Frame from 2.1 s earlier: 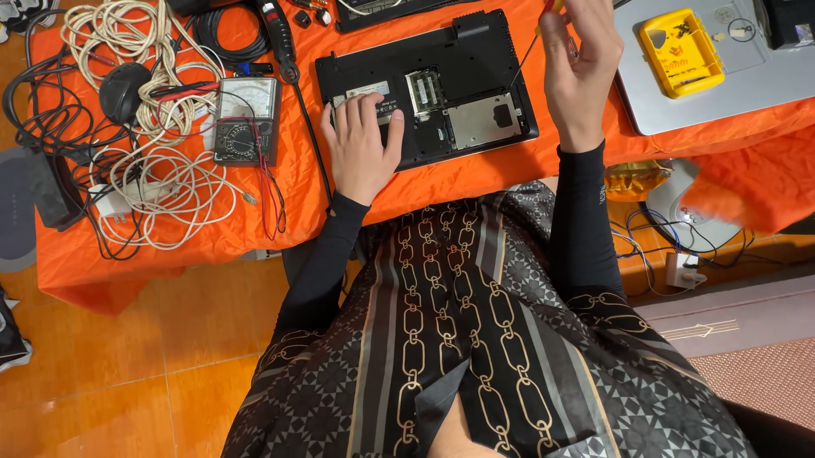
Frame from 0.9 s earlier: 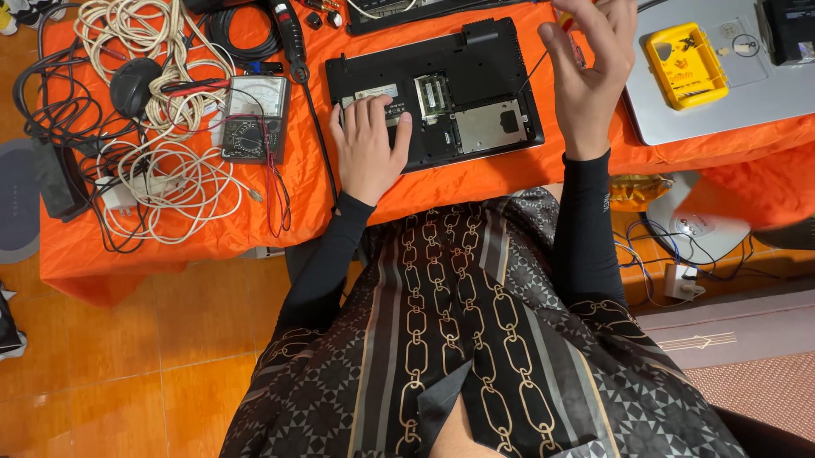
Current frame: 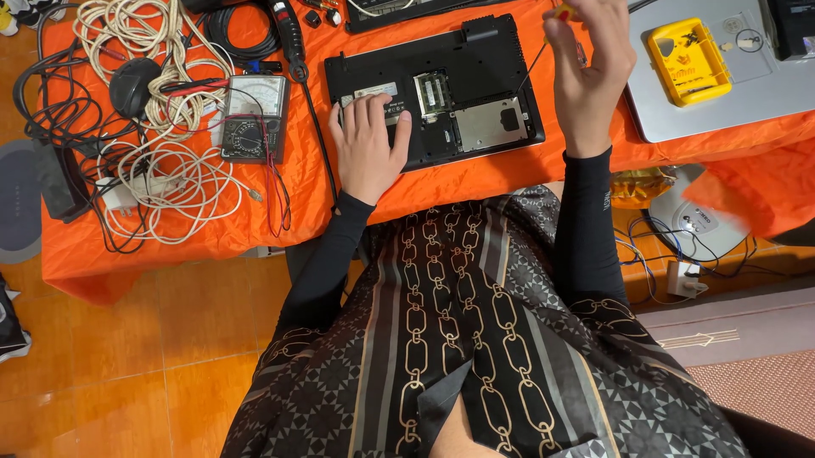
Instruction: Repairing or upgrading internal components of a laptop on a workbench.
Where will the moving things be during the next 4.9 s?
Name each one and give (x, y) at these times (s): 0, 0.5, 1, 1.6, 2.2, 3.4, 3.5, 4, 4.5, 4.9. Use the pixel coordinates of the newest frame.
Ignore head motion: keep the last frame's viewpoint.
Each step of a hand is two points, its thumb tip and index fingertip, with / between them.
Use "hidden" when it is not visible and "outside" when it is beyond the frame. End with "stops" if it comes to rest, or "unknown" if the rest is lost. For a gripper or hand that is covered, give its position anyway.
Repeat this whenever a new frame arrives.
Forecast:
yellow and red long-shaft screwdriver: (548, 42) (545, 50) (544, 28) outside (550, 36) (547, 35) (552, 24) (556, 8) (549, 23) (563, 21)
left hand: (406, 116)/(386, 103) (404, 115)/(384, 103) (519, 174)/(509, 135) (533, 172)/(529, 123) (525, 144)/(520, 125) (529, 148)/(526, 128) (528, 149)/(525, 128) (535, 182)/(529, 131) (536, 203)/(532, 135) (540, 202)/(538, 136)

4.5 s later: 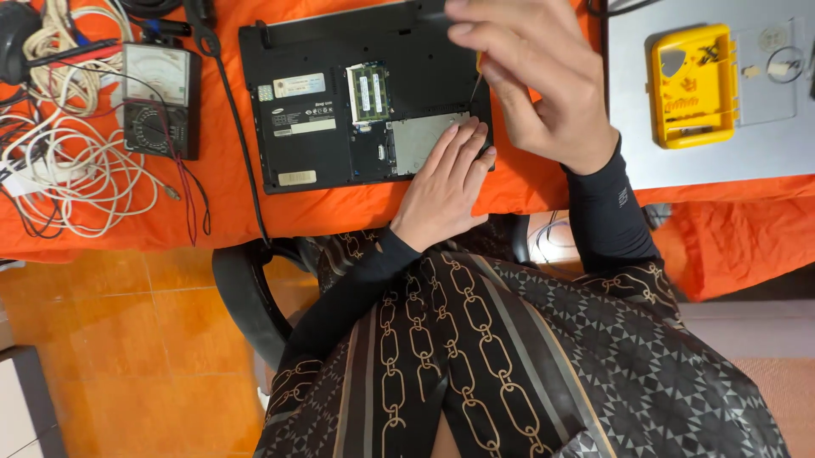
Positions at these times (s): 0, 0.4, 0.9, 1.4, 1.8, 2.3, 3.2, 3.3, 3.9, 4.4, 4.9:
yellow and red long-shaft screwdriver: (480, 66) (490, 76) (487, 74) (490, 73) (490, 68) (654, 115) (769, 148) (759, 151) outside (783, 126) (764, 127)
left hand: (486, 219)/(488, 149) (490, 219)/(494, 152) (492, 217)/(494, 154) (489, 215)/(494, 148) (490, 213)/(495, 146) (492, 211)/(498, 144) (496, 193)/(505, 153) (495, 193)/(504, 151) (503, 190)/(505, 152) (495, 187)/(503, 152) (492, 179)/(501, 151)
right hand: (481, 72)/(472, 52) (490, 70)/(473, 44) (481, 80)/(472, 52) (483, 65)/(472, 37) (493, 64)/(483, 45) (488, 50)/(483, 5) outside outside outside outside outside

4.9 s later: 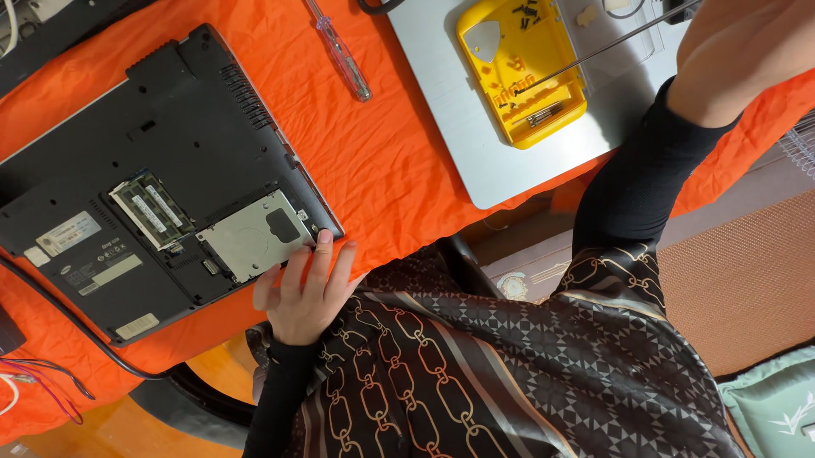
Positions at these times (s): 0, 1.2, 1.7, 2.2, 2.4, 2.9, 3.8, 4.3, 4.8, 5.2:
yellow and red long-shaft screwdriver: (614, 43) outside outside (425, 96) (399, 121) (453, 67) (286, 276) (277, 277) (277, 255) (274, 250)
left hand: (359, 260)/(345, 244) (358, 273)/(346, 254) (353, 265)/(349, 255) (348, 263)/(343, 259) (348, 259)/(343, 257) (344, 256)/(340, 254) (343, 254)/(340, 241) (351, 246)/(336, 219) (355, 242)/(329, 214) (362, 240)/(329, 210)
right hand: (765, 11)/(751, 8) outside outside (476, 42)/outside (439, 63)/(408, 42) (509, 13)/outside (306, 287)/(286, 247) (274, 275)/(241, 271) (273, 245)/(240, 237) (270, 246)/(244, 234)

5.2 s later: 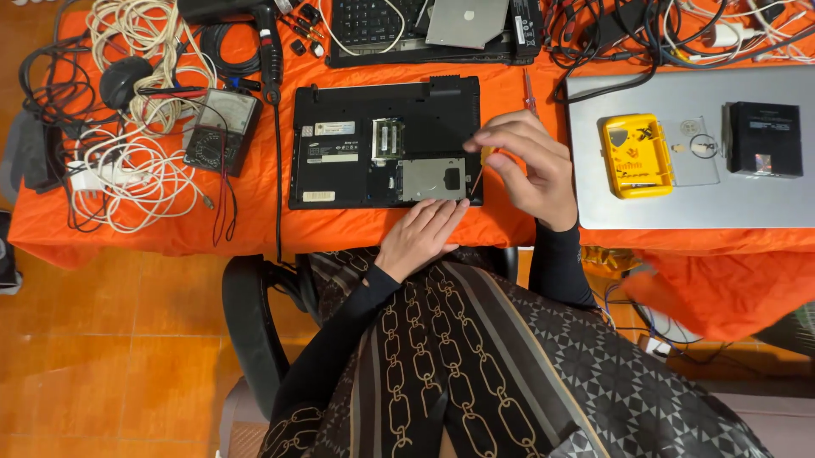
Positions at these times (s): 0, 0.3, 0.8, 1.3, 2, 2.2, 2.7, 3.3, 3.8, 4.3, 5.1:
left hand: (455, 247)/(464, 201) (452, 246)/(463, 200) (450, 242)/(463, 196) (451, 239)/(463, 193) (451, 231)/(466, 189) (454, 231)/(467, 189) (461, 230)/(468, 186) stops
right hand: (482, 159)/(480, 141) (483, 160)/(481, 141) (483, 161)/(486, 141) (489, 161)/(489, 144) (487, 163)/(500, 141) (491, 154)/(494, 140) (496, 158)/(504, 145) (489, 160)/(487, 148) (491, 151)/(489, 139) stops

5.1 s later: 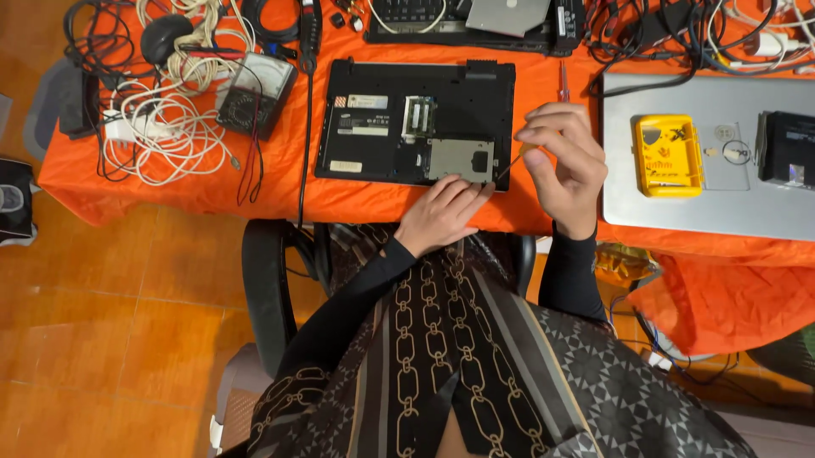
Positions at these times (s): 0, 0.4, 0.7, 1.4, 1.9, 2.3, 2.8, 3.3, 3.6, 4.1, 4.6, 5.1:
yellow and red long-shaft screwdriver: (520, 155) (518, 159) (519, 158) (519, 158) (518, 156) (514, 156) (514, 154) (519, 155) (526, 155) (528, 154) (529, 148) (535, 143)
right hand: (521, 147)/(522, 139) (515, 151)/(522, 137) (524, 148)/(519, 136) (524, 146)/(521, 136) (513, 150)/(519, 138) (514, 148)/(513, 138) (508, 149)/(516, 137) (512, 148)/(522, 138) (526, 145)/(531, 133) (534, 145)/(536, 129) (532, 141)/(534, 128) (545, 130)/(551, 113)

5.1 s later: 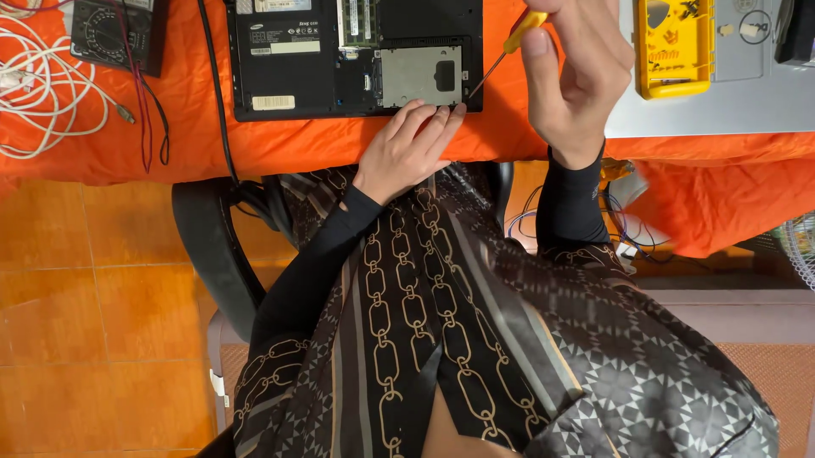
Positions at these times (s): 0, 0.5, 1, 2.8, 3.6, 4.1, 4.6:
yellow and red long-shaft screwdriver: (509, 47) (503, 47) (494, 49) (722, 132) (708, 101) (705, 95) (732, 85)
left hand: (448, 156)/(459, 105) (448, 153)/(462, 104) (447, 153)/(459, 106) (433, 152)/(407, 125) (428, 125)/(402, 118) (420, 125)/(399, 122) (411, 126)/(395, 124)
right hand: (523, 26)/outside (520, 31)/(514, 12) (508, 25)/(499, 2) outside outside outside outside

